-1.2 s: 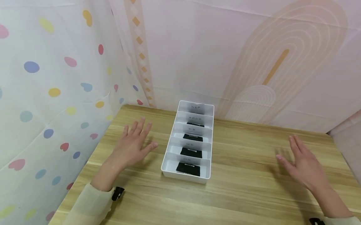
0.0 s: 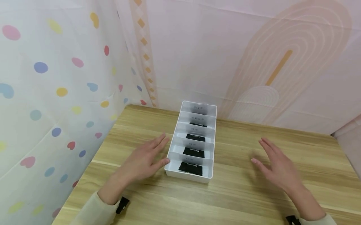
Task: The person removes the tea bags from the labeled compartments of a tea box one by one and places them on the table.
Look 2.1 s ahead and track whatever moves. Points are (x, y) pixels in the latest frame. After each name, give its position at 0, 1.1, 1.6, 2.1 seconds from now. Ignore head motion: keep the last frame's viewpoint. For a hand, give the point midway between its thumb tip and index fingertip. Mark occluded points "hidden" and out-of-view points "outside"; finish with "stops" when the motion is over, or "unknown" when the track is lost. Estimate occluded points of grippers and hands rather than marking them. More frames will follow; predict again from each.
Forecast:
left hand: (160, 149) (164, 157) (164, 157) unknown
right hand: (246, 149) (218, 157) (204, 162) (192, 170)

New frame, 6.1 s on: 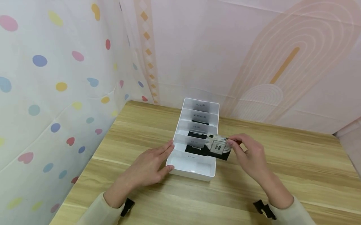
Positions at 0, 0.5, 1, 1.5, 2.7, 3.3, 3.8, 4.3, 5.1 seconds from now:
black tea bag with white label: (218, 148) (229, 140) (235, 138) (238, 138) (232, 147) stops
right hand: (218, 140) (232, 134) (237, 131) (238, 131) (230, 138) (229, 138) (230, 136) (234, 131) (233, 133)

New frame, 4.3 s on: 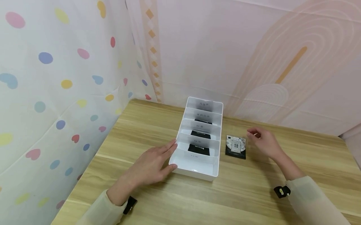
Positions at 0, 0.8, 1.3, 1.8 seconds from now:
right hand: (238, 131) (236, 133) (229, 138) (217, 141)

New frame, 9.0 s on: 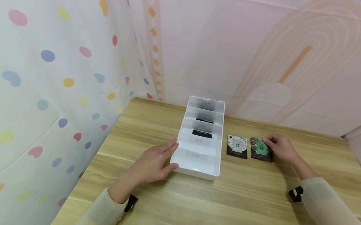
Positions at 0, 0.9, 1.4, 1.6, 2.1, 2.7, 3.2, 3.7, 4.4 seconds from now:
right hand: (254, 140) (255, 140) (259, 137) (261, 136) (257, 135) (244, 135) (226, 133) (210, 134) (194, 137)

